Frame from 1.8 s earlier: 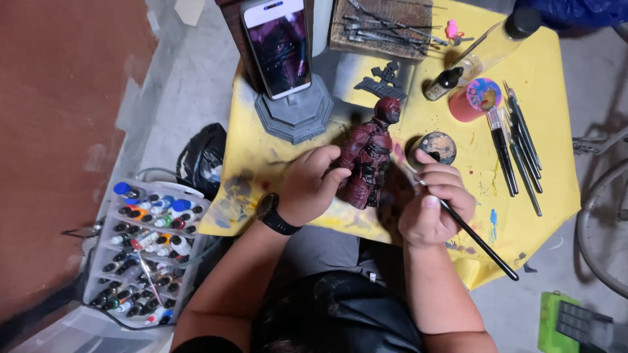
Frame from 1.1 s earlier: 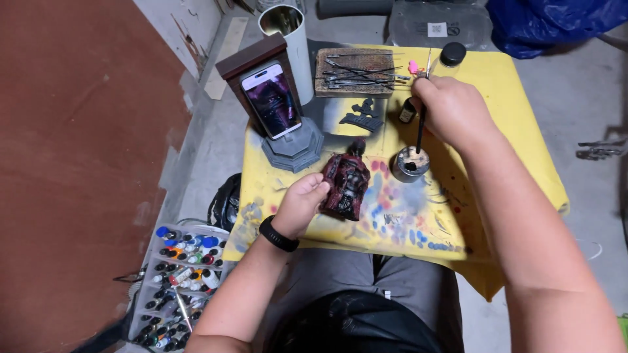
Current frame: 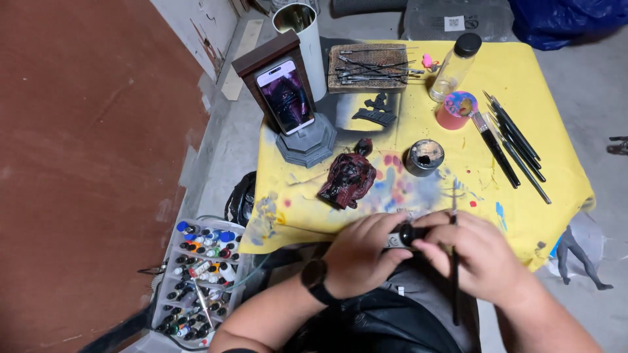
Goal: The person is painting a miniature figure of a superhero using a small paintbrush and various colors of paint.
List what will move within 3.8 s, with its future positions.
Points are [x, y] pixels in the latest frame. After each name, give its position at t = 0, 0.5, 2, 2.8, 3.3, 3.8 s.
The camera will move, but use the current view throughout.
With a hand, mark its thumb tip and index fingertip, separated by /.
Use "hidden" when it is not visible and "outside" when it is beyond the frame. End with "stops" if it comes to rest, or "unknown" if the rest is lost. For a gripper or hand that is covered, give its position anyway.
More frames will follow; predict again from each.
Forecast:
thin black paintbrush: [454, 260] [464, 262] [527, 216] [520, 223] stops
small black paint bottle with white label: [397, 238] [418, 248] [396, 185] hidden hidden hidden
black paint bottle cap: [416, 233] [437, 246] [502, 192] [502, 198] stops
left hand: [409, 252]/[404, 215] [432, 263]/[428, 233] [403, 194]/[408, 176] [426, 143]/[422, 142] stops
right hand: [416, 250]/[428, 245] [437, 244]/[451, 247] [494, 195]/[504, 183] [495, 198]/[507, 188] stops

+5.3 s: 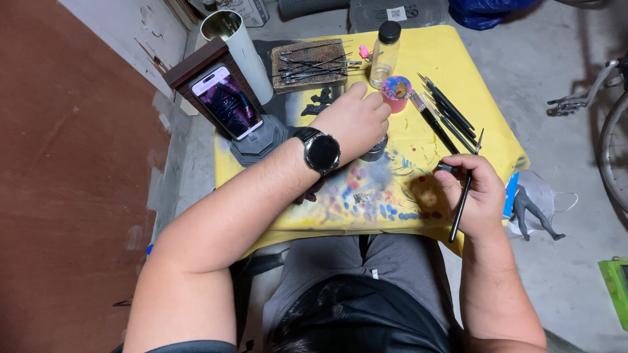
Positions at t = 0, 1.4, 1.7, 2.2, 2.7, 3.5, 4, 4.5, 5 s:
dark red superhero figure: [309, 193] [309, 193] [309, 193] [309, 193] [309, 193] [309, 193] [309, 193] [298, 173] [302, 168]
thin black paintbrush: [466, 188] [411, 165] [398, 141] [407, 106] [403, 120] [379, 112] [371, 103] [379, 99] [435, 154]
small black paint bottle with white label: hidden [347, 126] [352, 120] [359, 105] [349, 108] [341, 110] [355, 106] [365, 104] [365, 104]
black paint bottle cap: [446, 168] [393, 147] [372, 124] [377, 95] [368, 100] [353, 103] [358, 99] [362, 95] [366, 92]
left hand: [377, 123]/[375, 125] [348, 137]/[352, 116] [353, 128]/[360, 110] [365, 116]/[368, 95] [352, 119]/[356, 95] [342, 120]/[339, 95] [269, 159]/[256, 144] [313, 201]/[276, 184] [303, 197]/[279, 174]
right hand: [441, 172]/[451, 161] [385, 151]/[395, 139] [373, 132]/[377, 119] [371, 99]/[385, 70] [363, 109]/[365, 87] [353, 95]/[357, 93] [363, 103]/[366, 94] [370, 90]/[364, 89] [400, 147]/[405, 140]

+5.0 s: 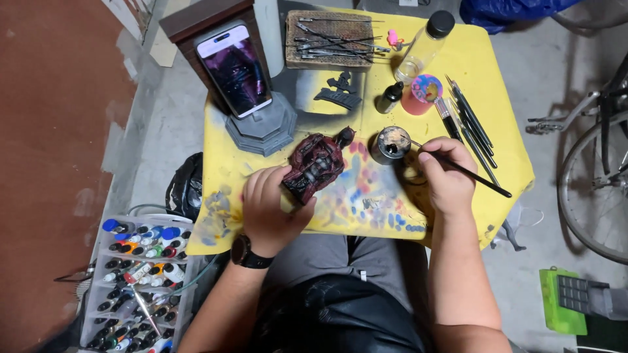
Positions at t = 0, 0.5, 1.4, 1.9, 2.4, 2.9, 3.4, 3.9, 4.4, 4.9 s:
thin black paintbrush: [459, 169] [457, 169] [463, 169] [419, 168] [403, 146] stops
left hand: [314, 197]/[290, 167] [305, 197]/[294, 170] [304, 198]/[292, 173] [297, 191]/[297, 170] stops
right hand: [422, 153]/[429, 147] [423, 154]/[422, 152] [436, 160]/[434, 154] [378, 171]/[379, 168] [363, 160]/[363, 153] [363, 164]/[362, 156] stops

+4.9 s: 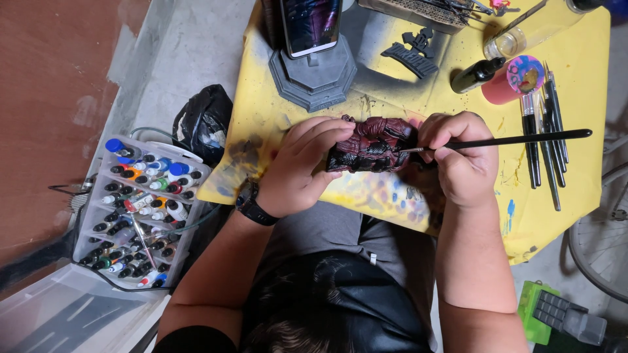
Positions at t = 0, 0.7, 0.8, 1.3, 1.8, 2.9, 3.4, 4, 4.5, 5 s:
thin black paintbrush: [496, 141] [495, 142] [496, 142] [493, 142] [496, 142] [532, 181] [512, 197] [491, 181] [482, 177] [476, 177]
left hand: [342, 165]/[352, 131] [343, 167]/[352, 132] [343, 167]/[352, 132] [345, 166]/[351, 131] [344, 166]/[351, 132] [360, 182]/[352, 175] [371, 195]/[362, 178] [376, 200]/[369, 179] [383, 203]/[377, 179] [384, 204]/[382, 180]
right hand: [431, 155]/[431, 148] [431, 155]/[432, 147] [431, 155]/[431, 148] [430, 152]/[432, 145] [432, 156]/[433, 150] [494, 161]/[495, 157] [481, 181]/[477, 178] [450, 163]/[449, 159] [450, 164]/[444, 161] [443, 160]/[438, 158]

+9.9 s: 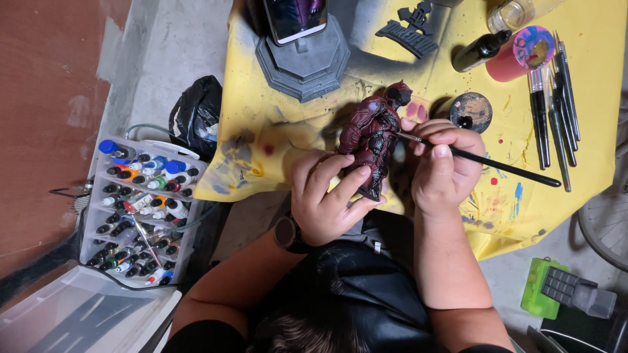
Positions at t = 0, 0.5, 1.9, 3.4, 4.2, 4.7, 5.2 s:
dark red superhero figure: [372, 139] [372, 138] [373, 138] [374, 158] stops
thin black paintbrush: [476, 159] [477, 158] [482, 156] [492, 196] [478, 201] stops
left hand: [378, 195]/[370, 166] [378, 196]/[370, 166] [379, 195]/[369, 166] [360, 204]/[375, 209] [354, 203]/[379, 208] stops
right hand: [441, 141]/[435, 140] [441, 141]/[434, 140] [447, 140]/[442, 137] [453, 183]/[453, 176] [436, 178]/[436, 176] stops

